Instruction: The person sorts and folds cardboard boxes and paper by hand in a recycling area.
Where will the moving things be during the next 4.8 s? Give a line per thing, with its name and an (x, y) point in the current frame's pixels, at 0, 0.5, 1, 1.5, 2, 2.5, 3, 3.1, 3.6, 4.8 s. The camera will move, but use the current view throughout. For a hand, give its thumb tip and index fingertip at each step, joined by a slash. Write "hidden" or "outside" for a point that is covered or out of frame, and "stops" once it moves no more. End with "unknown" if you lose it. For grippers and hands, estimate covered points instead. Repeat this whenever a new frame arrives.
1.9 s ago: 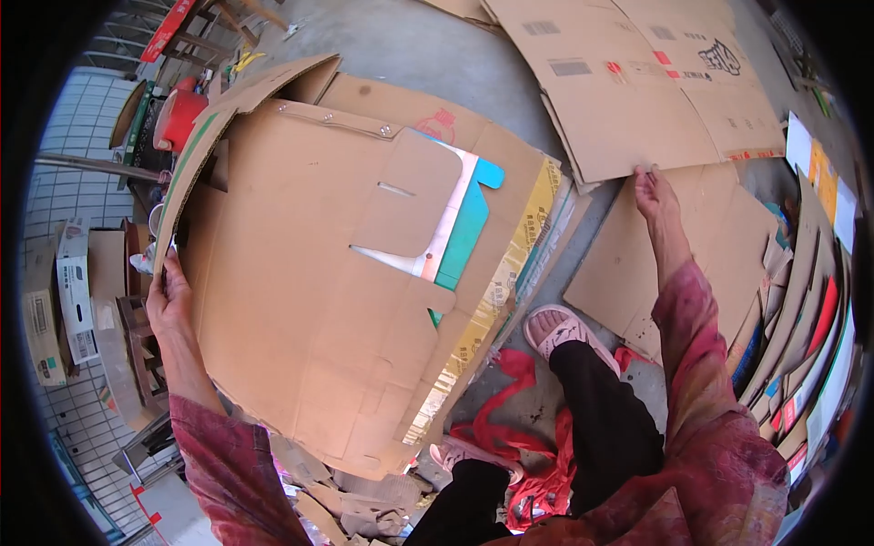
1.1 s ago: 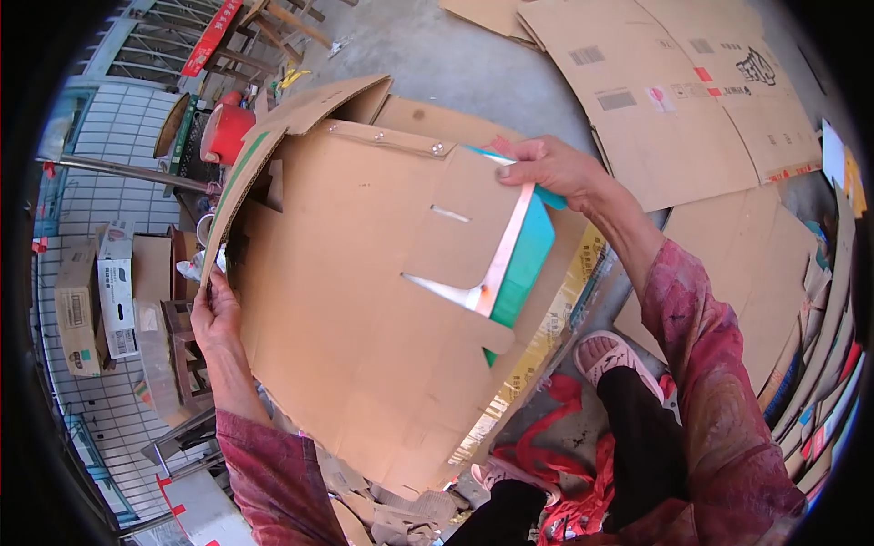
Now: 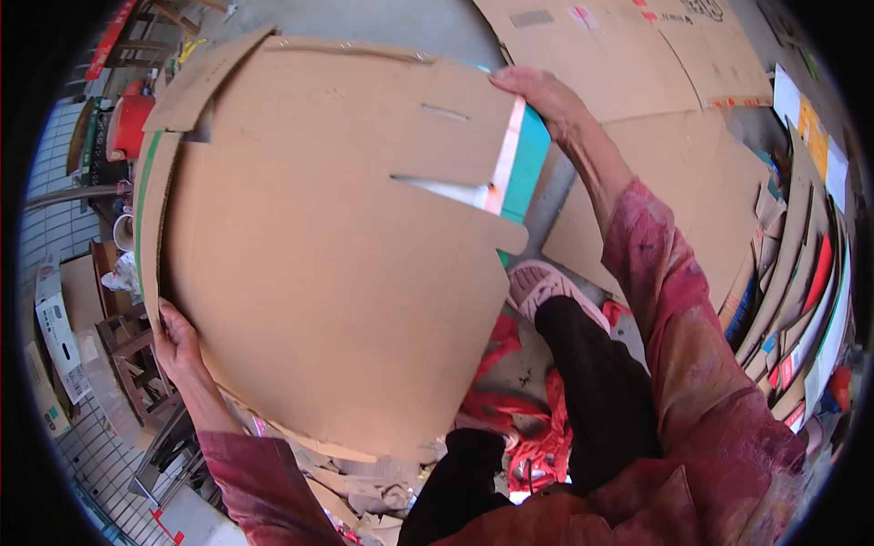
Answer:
brown cardboard with green stripe: (161, 143) (160, 136) (161, 138) (166, 189) (168, 240) (174, 249) (160, 223) stops
flattened brown box with teal and white flaps: (348, 246) (346, 252) (327, 245) (310, 254) stops
left hand: (155, 318)/(153, 304) (149, 316)/(147, 301) (149, 315)/(148, 302) (179, 311)/(179, 298) (188, 326)/(198, 312) (215, 351)/(196, 347) (377, 501)/(362, 495) (409, 530)/(404, 528) (439, 537)/(438, 535) (424, 536)/(417, 526)
right hand: (495, 77)/(493, 81) (499, 251)/(475, 242) (425, 262)/(411, 252) (352, 222)/(351, 177) (217, 251)/(187, 221) (222, 252)/(194, 222) (495, 361)/(462, 315) (617, 348)/(617, 306) (689, 381)/(682, 364) (810, 381)/(801, 377)

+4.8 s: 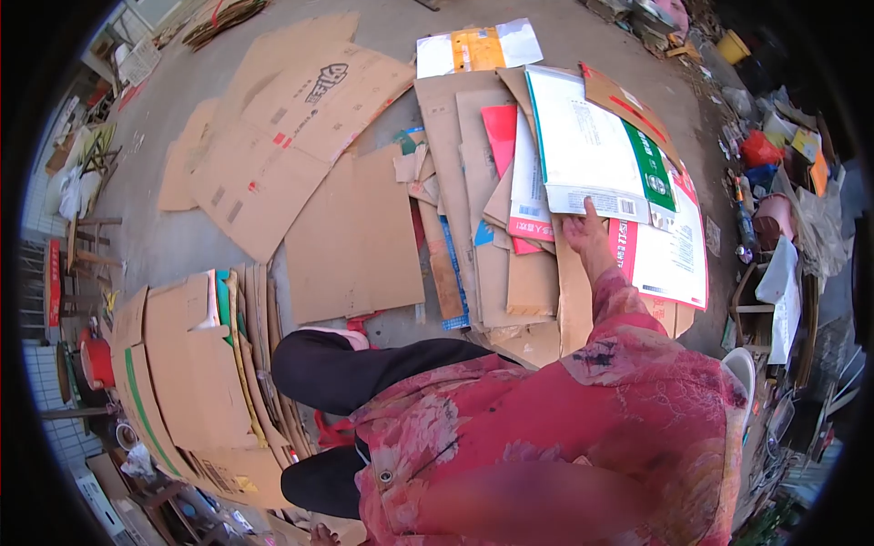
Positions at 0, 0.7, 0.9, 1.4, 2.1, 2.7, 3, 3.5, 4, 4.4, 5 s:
white and green flattened box with brown inside: (597, 147) (554, 143) (494, 146) (376, 206) (377, 269) (375, 269) (380, 217) (324, 247) (321, 276) (427, 99) (291, 245)
left hand: (318, 522)/(323, 523) (296, 515)/(288, 514) (289, 524)/(279, 524) (272, 398)/(269, 380) (337, 284)/(338, 275) (306, 305)/(311, 295) (329, 300)/(315, 297) (312, 279)/(304, 264) (232, 347)/(243, 331) (344, 372)/(272, 336) (272, 357)/(306, 306)
right hand: (583, 198)/(578, 207) (514, 188)/(518, 182) (475, 197)/(479, 187) (461, 212)/(440, 197) (452, 309)/(435, 298) (476, 180)/(459, 180) (394, 131)/(383, 122) (306, 224)/(300, 193) (470, 63)/(466, 38) unknown

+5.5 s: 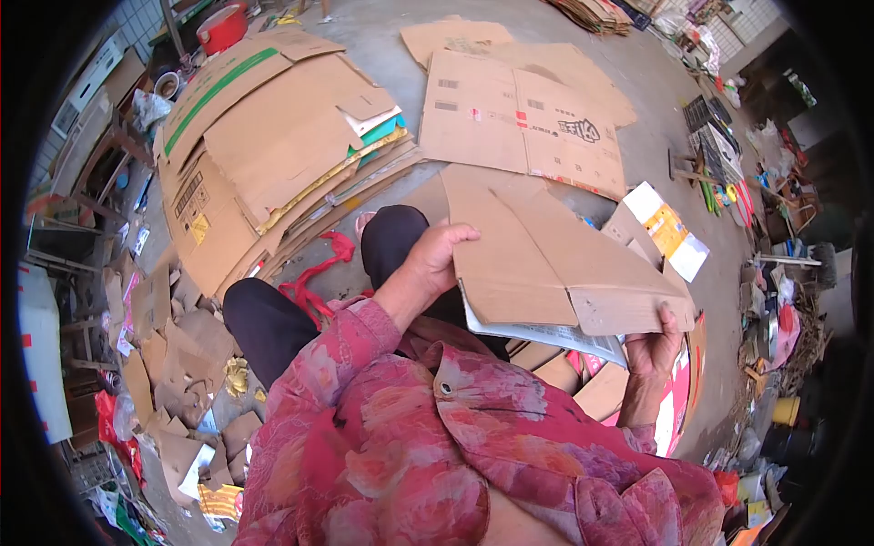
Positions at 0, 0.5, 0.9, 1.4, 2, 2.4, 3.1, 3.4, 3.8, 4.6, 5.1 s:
white and green flattened box with brown inside: (553, 266) (432, 144) (412, 171) (274, 146) (244, 206) (244, 199) (292, 179) (301, 188) (299, 187) (234, 178) (237, 188)
left hand: (477, 233)/(489, 222) (374, 153)/(365, 94) (314, 197)/(316, 142) (171, 235)/(172, 200) (209, 286)/(209, 280) (217, 290)/(216, 284) (178, 198)/(184, 201) (170, 166)/(180, 172) (163, 167)/(176, 171) (152, 147)/(157, 144) (156, 214)/(158, 216)
right hand: (663, 307)/(655, 290) (593, 273)/(560, 271) (576, 243)/(539, 238) (457, 148)/(445, 134) (306, 180)/(302, 182) (287, 172)/(286, 169) (367, 179)/(368, 174) (383, 185)/(386, 180) (381, 184)/(385, 179) (274, 156)/(276, 162) (265, 158)/(266, 162)

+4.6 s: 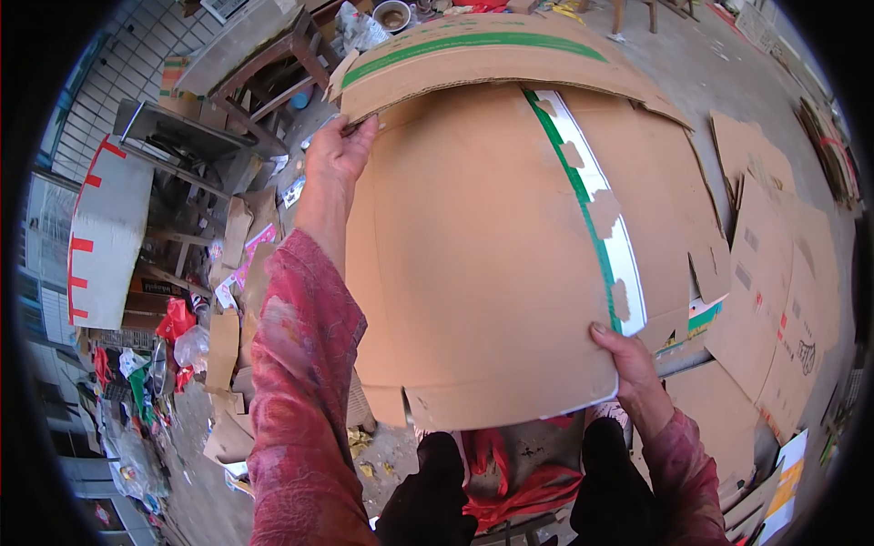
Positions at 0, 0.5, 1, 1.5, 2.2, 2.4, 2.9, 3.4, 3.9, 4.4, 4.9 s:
white and green flattened box with brown inside: (485, 259) (473, 263) (457, 271) (465, 272) (467, 274) (459, 261) (458, 248) stops
left hand: (342, 113)/(354, 110) (318, 228)/(322, 227) (362, 321)/(347, 314) (383, 323)/(351, 306) (435, 318)/(404, 282) (427, 325)/(399, 288) (363, 541)/(351, 527) outside/(361, 538) outside outside outside
right hand: (596, 327)/(581, 313) (568, 295)/(558, 287) (554, 295)/(548, 285) (570, 294)/(566, 288) (491, 282)/(488, 232) (490, 283)/(487, 230) (657, 458)/(676, 435) (628, 529)/(626, 525) (695, 509)/(705, 491) (721, 533)/(738, 496) outside/(398, 515)

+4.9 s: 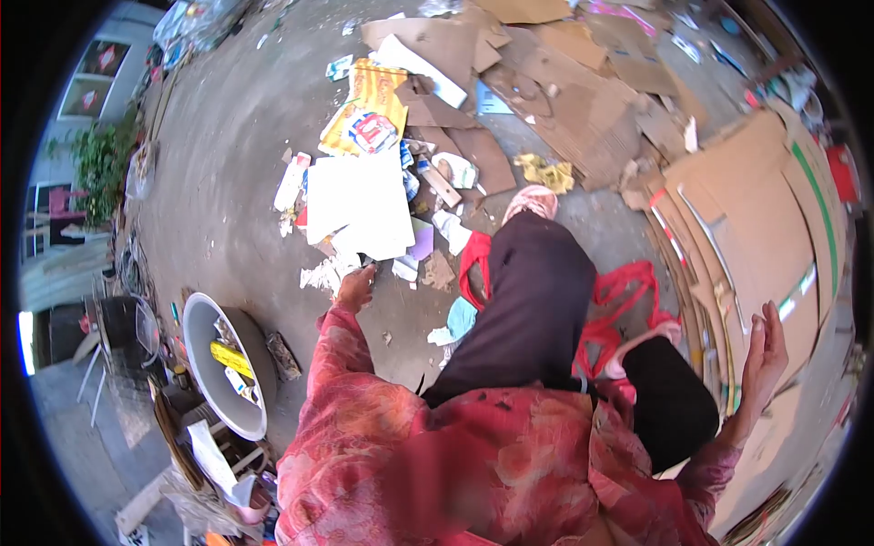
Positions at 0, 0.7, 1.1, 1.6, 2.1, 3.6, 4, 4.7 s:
black and white flattened carton: (361, 205) (369, 192) (450, 132) (527, 130) (590, 122) (583, 118) (619, 130) (820, 431)
crumpled red and beige paper bag: hidden (339, 179) (339, 179) (339, 179) (339, 179) (491, 149) (511, 144) (767, 290)
blue and white flattened milk carton: hidden hidden (398, 187) (398, 187) (398, 187) (561, 152) (579, 157) (814, 356)
left hand: (371, 265)/(373, 271) (383, 211)/(374, 204) (496, 196)/(498, 163) (533, 200)/(543, 187) (403, 205)/(389, 163) (538, 186)/(546, 159) (561, 195)/(575, 175) (748, 309)/(776, 295)
right hand: (764, 323)/(773, 304) (574, 184)/(574, 160) (540, 134)/(528, 133) (539, 168)/(538, 181) (596, 148)/(603, 155) (546, 146)/(542, 152) (574, 159)/(572, 160) (802, 396)/(802, 386)

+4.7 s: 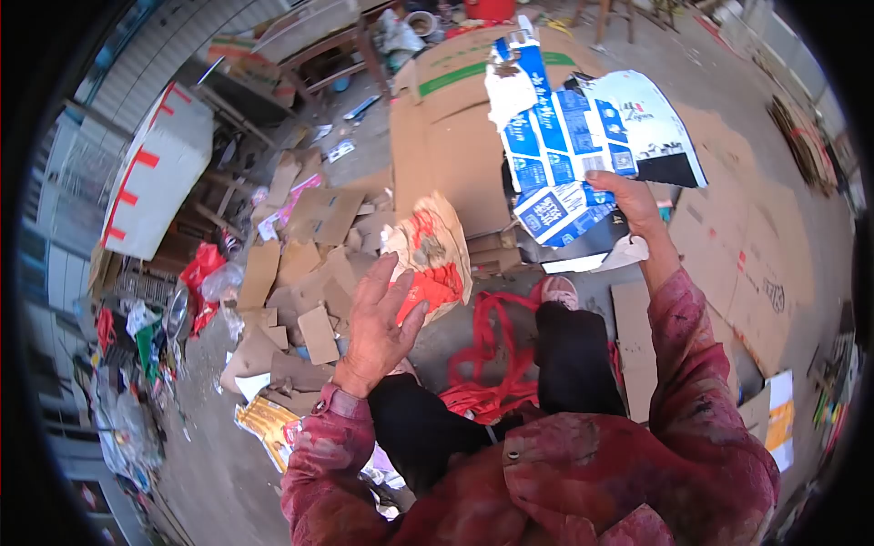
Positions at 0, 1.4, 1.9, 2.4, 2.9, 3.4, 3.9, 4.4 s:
white and green flattened box with brown inside: (457, 164) (457, 164) (457, 164) (457, 164) (457, 164) (479, 155) (463, 145) (460, 137)
black and white flattened carton: (639, 136) (438, 289) (431, 288) (706, 208) (724, 241) (677, 169) (643, 205) (558, 162)
crumpled red and beige paper bag: (430, 259) (451, 270) (520, 226) (594, 179) (631, 203) (601, 143) (547, 162) hidden
blue and white flattened milk carton: (557, 150) (442, 330) (428, 333) (659, 253) (683, 273) (671, 242) (596, 224) (499, 183)
left hand: (417, 307)/(408, 274) (374, 288)/(362, 274) (377, 269)/(369, 258) (476, 227)/(465, 196) (484, 223)/(505, 190) (480, 194)/(484, 181) (461, 173)/(465, 161) (465, 170)/(466, 159)
right hand: (590, 178)/(583, 174) (484, 295)/(474, 286) (483, 291)/(467, 289) (672, 256)/(671, 256) (694, 274)/(693, 275) (682, 241)/(679, 237) (613, 224)/(610, 222) (512, 177)/(508, 179)

